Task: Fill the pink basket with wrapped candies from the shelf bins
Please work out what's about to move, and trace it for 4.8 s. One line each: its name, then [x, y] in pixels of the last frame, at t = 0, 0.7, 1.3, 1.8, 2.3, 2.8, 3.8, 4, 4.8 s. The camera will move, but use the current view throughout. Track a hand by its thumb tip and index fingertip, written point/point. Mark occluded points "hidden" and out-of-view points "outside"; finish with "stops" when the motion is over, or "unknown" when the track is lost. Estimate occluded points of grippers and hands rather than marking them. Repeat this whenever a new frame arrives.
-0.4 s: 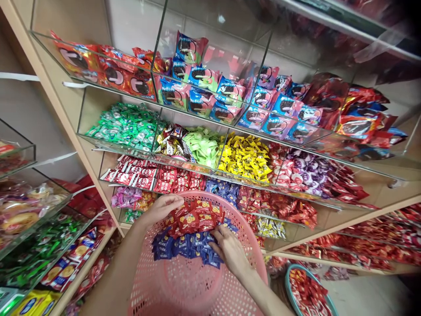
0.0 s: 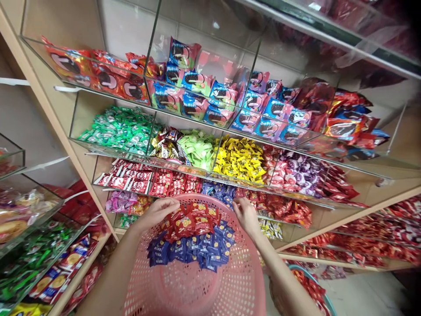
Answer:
blue wrapped candy: hidden hidden hidden hidden [193, 214] [181, 220] [182, 216] [183, 218] hidden
right hand: [233, 204]/[231, 203] [225, 193]/[225, 193] unknown

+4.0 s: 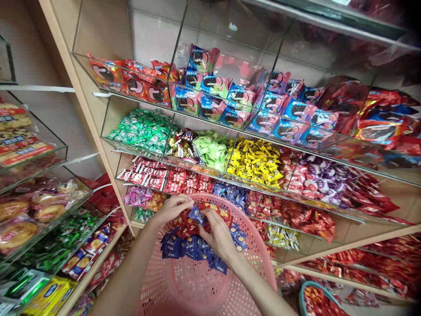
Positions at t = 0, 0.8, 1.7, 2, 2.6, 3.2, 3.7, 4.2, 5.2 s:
right hand: [202, 226]/[199, 213] [203, 247]/[198, 243] [172, 235]/[171, 234] [175, 234]/[176, 236] [179, 245]/[181, 247] [174, 244]/[177, 246] [172, 246]/[175, 244] [204, 215]/[205, 216] unknown

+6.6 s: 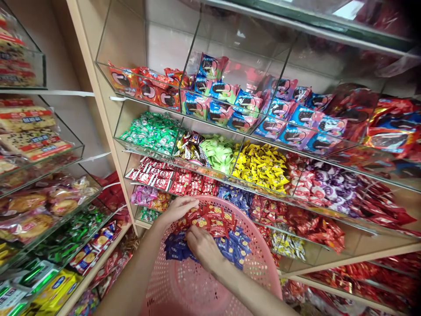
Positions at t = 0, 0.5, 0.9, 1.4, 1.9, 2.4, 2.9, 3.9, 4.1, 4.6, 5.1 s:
left hand: [198, 201]/[199, 209] [198, 202]/[199, 208] [198, 202]/[199, 207] [199, 202]/[198, 209] [199, 202]/[198, 209] [198, 206]/[197, 212] [198, 212]/[196, 215] [198, 207]/[199, 210] stops
right hand: [188, 237]/[188, 241] [172, 239]/[174, 236] [214, 210]/[212, 212] unknown

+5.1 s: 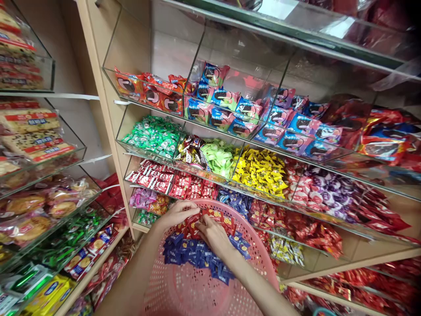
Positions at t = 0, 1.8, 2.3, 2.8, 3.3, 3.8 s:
blue wrapped candy: hidden hidden [230, 203] [202, 219] [201, 217] [181, 241]
left hand: [199, 210]/[200, 214] [199, 210]/[198, 214] [200, 212]/[201, 212] [199, 214]/[196, 218] [199, 204]/[200, 206] [197, 199]/[199, 196]

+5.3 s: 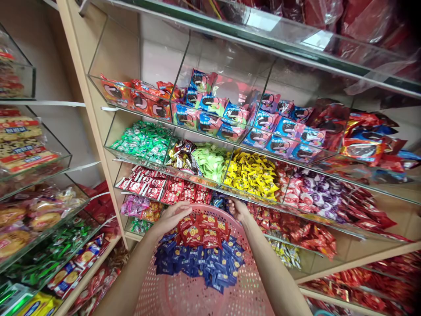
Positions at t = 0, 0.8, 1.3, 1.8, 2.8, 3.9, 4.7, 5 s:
blue wrapped candy: hidden [198, 219] [198, 222] [197, 226] [187, 265] hidden hidden hidden
left hand: [189, 210]/[191, 204] [190, 223]/[188, 224] [190, 222]/[186, 226] [192, 217]/[188, 225] [194, 225]/[189, 225] [194, 221]/[190, 224] stops
right hand: [228, 192]/[227, 196] [207, 223]/[205, 231] [205, 225]/[204, 231] [204, 230]/[203, 233] [190, 249]/[189, 255] [200, 238]/[197, 226] [194, 242]/[195, 229] [197, 240]/[198, 227]

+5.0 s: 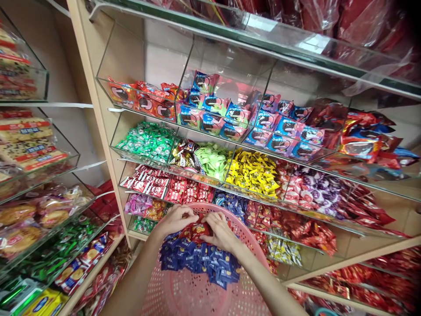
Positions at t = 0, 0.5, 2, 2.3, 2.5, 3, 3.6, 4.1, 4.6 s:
blue wrapped candy: hidden hidden hidden hidden [226, 203] [199, 212] [199, 215] [201, 221] [212, 235]
left hand: [197, 218]/[193, 220] [197, 218]/[193, 221] [198, 218]/[194, 222] [198, 217]/[194, 221] [198, 216]/[194, 221] [196, 220]/[194, 221] [196, 222]/[193, 223] [195, 227]/[195, 222] [196, 223]/[197, 216]
right hand: [200, 236]/[201, 224] [201, 235]/[204, 230] [227, 193]/[228, 195] unknown

